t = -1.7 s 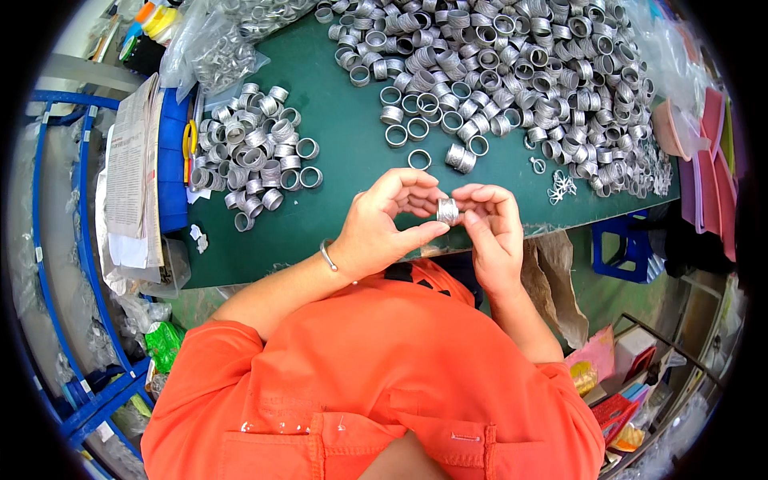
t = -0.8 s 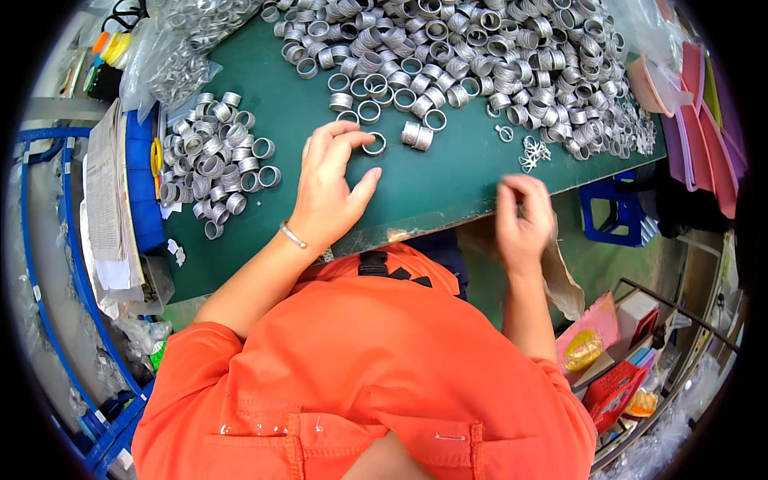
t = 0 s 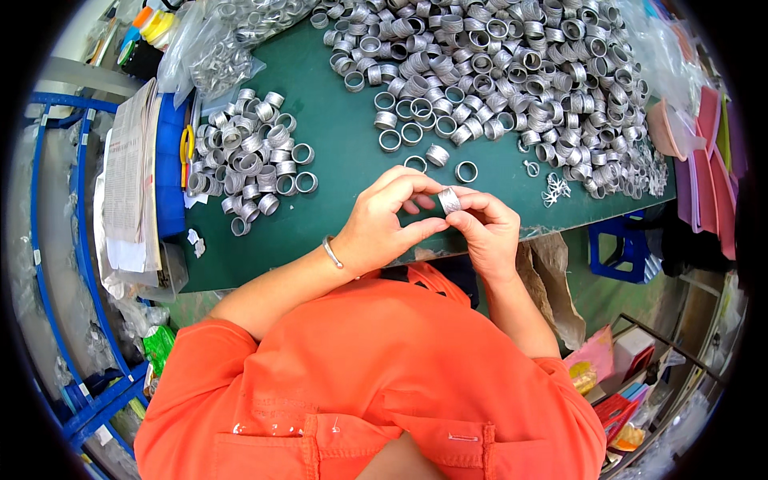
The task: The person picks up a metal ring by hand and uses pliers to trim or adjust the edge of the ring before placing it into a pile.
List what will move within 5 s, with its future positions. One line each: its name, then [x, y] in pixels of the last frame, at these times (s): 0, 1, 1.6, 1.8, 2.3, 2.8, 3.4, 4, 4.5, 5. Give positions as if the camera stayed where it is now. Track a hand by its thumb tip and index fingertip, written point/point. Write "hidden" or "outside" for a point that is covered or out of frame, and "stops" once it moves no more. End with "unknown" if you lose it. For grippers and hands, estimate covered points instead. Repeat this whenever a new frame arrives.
silver metal ring: [449, 200] [362, 181] [255, 129] [264, 120] hidden hidden hidden hidden hidden hidden
silver metal ring: [466, 172] [463, 171] [433, 202] [438, 202] [429, 208] [401, 191] [341, 178] hidden hidden hidden
silver metal ring: [415, 166] [415, 166] [415, 166] [415, 166] [415, 166] [415, 166] [415, 167] [410, 200] [402, 209] [406, 215]
left hand: [436, 225]/[439, 191] [361, 195]/[363, 175] [258, 129]/[254, 116] [266, 119]/[263, 105] [426, 227]/[428, 194] [400, 208]/[394, 166] [348, 183]/[343, 167] [317, 164]/[315, 156] [396, 222]/[394, 190] [403, 236]/[398, 205]
right hand: [451, 215]/[451, 203] [479, 189]/[481, 176] [439, 219]/[462, 181] [439, 219]/[465, 180] [432, 223]/[450, 192] [424, 190]/[419, 177] [418, 192]/[418, 177] [414, 216]/[433, 187] [408, 222]/[424, 191] [414, 225]/[415, 212]

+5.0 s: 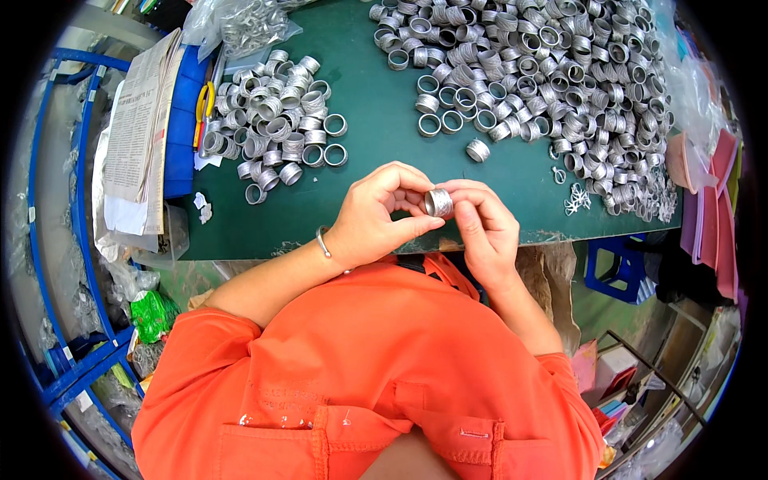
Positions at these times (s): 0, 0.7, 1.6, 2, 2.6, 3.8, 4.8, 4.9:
silver metal ring: [478, 150] [478, 150] [462, 194] [285, 98] [281, 94] hidden hidden hidden
silver metal ring: [428, 125] [428, 125] [428, 125] [428, 125] [436, 172] [358, 110] hidden hidden
left hand: [432, 224]/[431, 191] [462, 176]/[456, 143] [459, 214]/[457, 179] [295, 102]/[281, 94] [299, 98]/[289, 91] [358, 121]/[356, 115] [389, 22]/[362, 14] [390, 10]/[364, 9]
right hand: [446, 214]/[448, 201] [564, 251]/[567, 248] [470, 214]/[479, 191] [471, 156]/[464, 143] [439, 186]/[445, 177] [445, 111]/[438, 98] [563, 271]/[561, 263] [580, 249]/[580, 238]

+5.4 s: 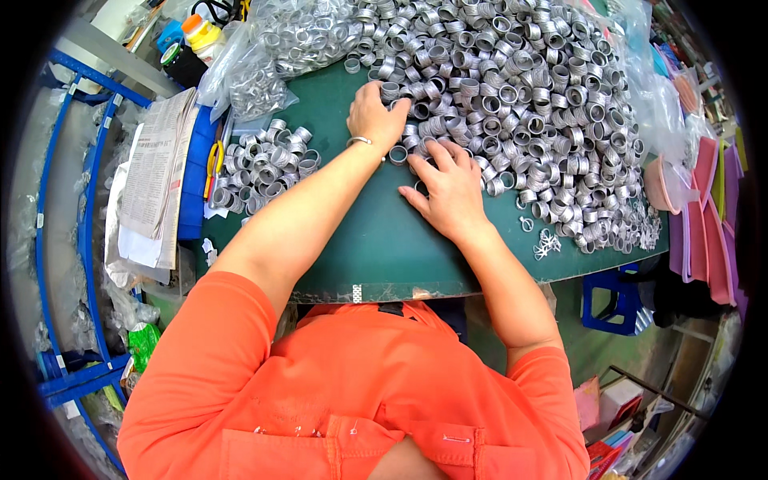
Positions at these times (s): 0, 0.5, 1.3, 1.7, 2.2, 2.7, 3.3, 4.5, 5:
silver metal ring: hidden hidden hidden [499, 185] [559, 299] hidden hidden hidden hidden
silver metal ring: hidden hidden [426, 206] [426, 206] [426, 206] [429, 207] [453, 253] hidden hidden
silver metal ring: hidden hidden [479, 221] [479, 221] [479, 221] [479, 221] [479, 221] [479, 221] [454, 244]
left hand: [403, 100]/[380, 86] [384, 88]/[355, 75] [396, 99]/[382, 93] [377, 123]/[364, 111] [379, 169]/[384, 148] [426, 227]/[431, 205] [443, 267]/[447, 219] [425, 260]/[432, 250] [424, 265]/[432, 233]
right hand: [408, 191]/[415, 159] [436, 227]/[440, 205] [497, 175]/[515, 161] [488, 181]/[504, 164] [544, 297]/[554, 296] [507, 241]/[515, 234] [454, 270]/[476, 251] [522, 278]/[527, 269] [453, 257]/[459, 229]

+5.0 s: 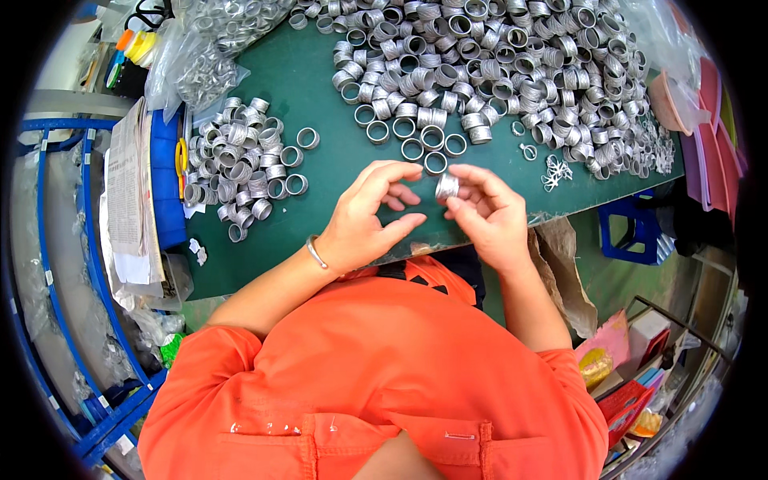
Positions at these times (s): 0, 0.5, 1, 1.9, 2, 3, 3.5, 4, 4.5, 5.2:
silver metal ring: [446, 187] [430, 209] [418, 212] [304, 134] [297, 127] [306, 138] stops
silver metal ring: [436, 162] [436, 162] [436, 162] [441, 168] [442, 170] [429, 214] [420, 218] [417, 214] [414, 213] [293, 125]
silver metal ring: [455, 144] [455, 144] [455, 144] [455, 144] [455, 144] [455, 144] [455, 144] [444, 167] [444, 167] [439, 190]
left hand: [417, 216]/[419, 179] [425, 226]/[425, 198] [417, 227]/[412, 197] [336, 161]/[318, 157] [316, 141]/[299, 138] [430, 240]/[433, 184] [418, 227]/[416, 169] [410, 220]/[412, 173] [408, 228]/[410, 218] [290, 135]/[290, 123]
right hand: [449, 202]/[452, 169] [437, 224]/[439, 191] [446, 218]/[430, 205] [433, 180]/[443, 173] [436, 181]/[446, 176] [454, 191]/[434, 194] [457, 168]/[459, 151] [422, 222]/[424, 194] [434, 225]/[431, 203] [441, 207]/[459, 173]

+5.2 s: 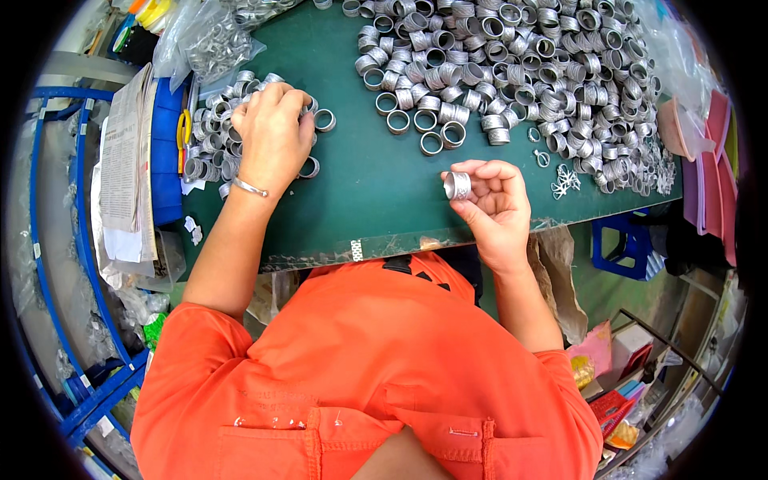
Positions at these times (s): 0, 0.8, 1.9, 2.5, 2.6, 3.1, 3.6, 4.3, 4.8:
silver metal ring: [457, 186] [405, 198] hidden hidden hidden hidden hidden hidden hidden
silver metal ring: [452, 133] [452, 133] [439, 176] [422, 191] [424, 191] [289, 77] stops
silver metal ring: hidden hidden [451, 140] [458, 154] [454, 166] [441, 183] [438, 187] [416, 200] [549, 271]
left hand: [303, 115]/[305, 103] [410, 210]/[412, 179] [401, 179]/[406, 129] [410, 203]/[419, 143] [410, 202]/[422, 145] [287, 77]/[283, 75] [406, 183]/[415, 147] [417, 212]/[430, 163] [412, 191]/[420, 162]
right hand: [456, 204]/[477, 171] [426, 181]/[407, 183] [462, 175]/[437, 166] [453, 169]/[461, 161] [451, 179]/[459, 169] [450, 202]/[467, 153] [463, 179]/[446, 172] [421, 220]/[426, 187] [559, 271]/[565, 265]

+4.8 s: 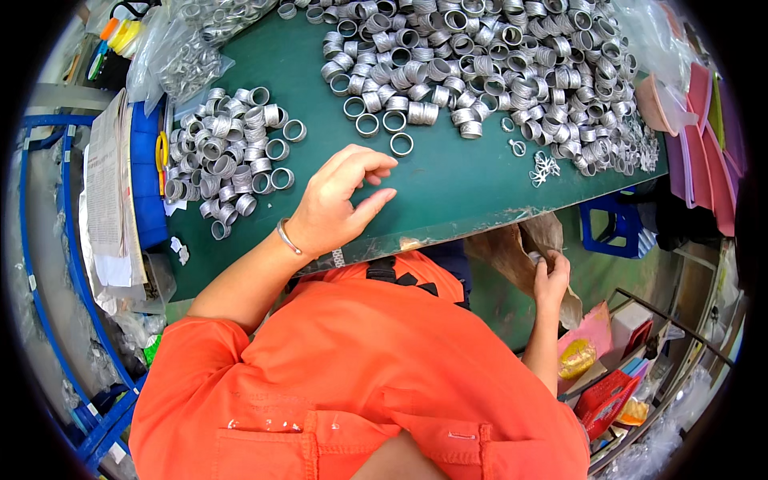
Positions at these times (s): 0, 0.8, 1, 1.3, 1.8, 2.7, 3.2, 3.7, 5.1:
silver metal ring: [472, 130] [448, 181] [434, 191] [403, 207] [257, 96] hidden hidden hidden hidden
silver metal ring: [402, 144] [402, 144] [402, 144] [402, 144] [401, 159] [370, 182] [275, 153] [270, 151] hidden
silver metal ring: [395, 120] [395, 120] [395, 120] [395, 120] [395, 120] [395, 120] [397, 165] [402, 178] [321, 194]
left hand: [386, 193]/[390, 164] [402, 205]/[406, 175] [411, 212]/[413, 168] [405, 224]/[407, 184] [255, 96]/[250, 83] [371, 192]/[368, 164] [280, 168]/[274, 144] [270, 157]/[264, 140] [310, 200]/[317, 178]
right hand: [547, 257]/[552, 250] [438, 192]/[474, 156] [432, 199]/[463, 163] [421, 189]/[410, 179] [401, 175]/[411, 160] [402, 155]/[396, 157] [398, 178]/[408, 164] [402, 202]/[407, 163] [326, 208]/[338, 190]

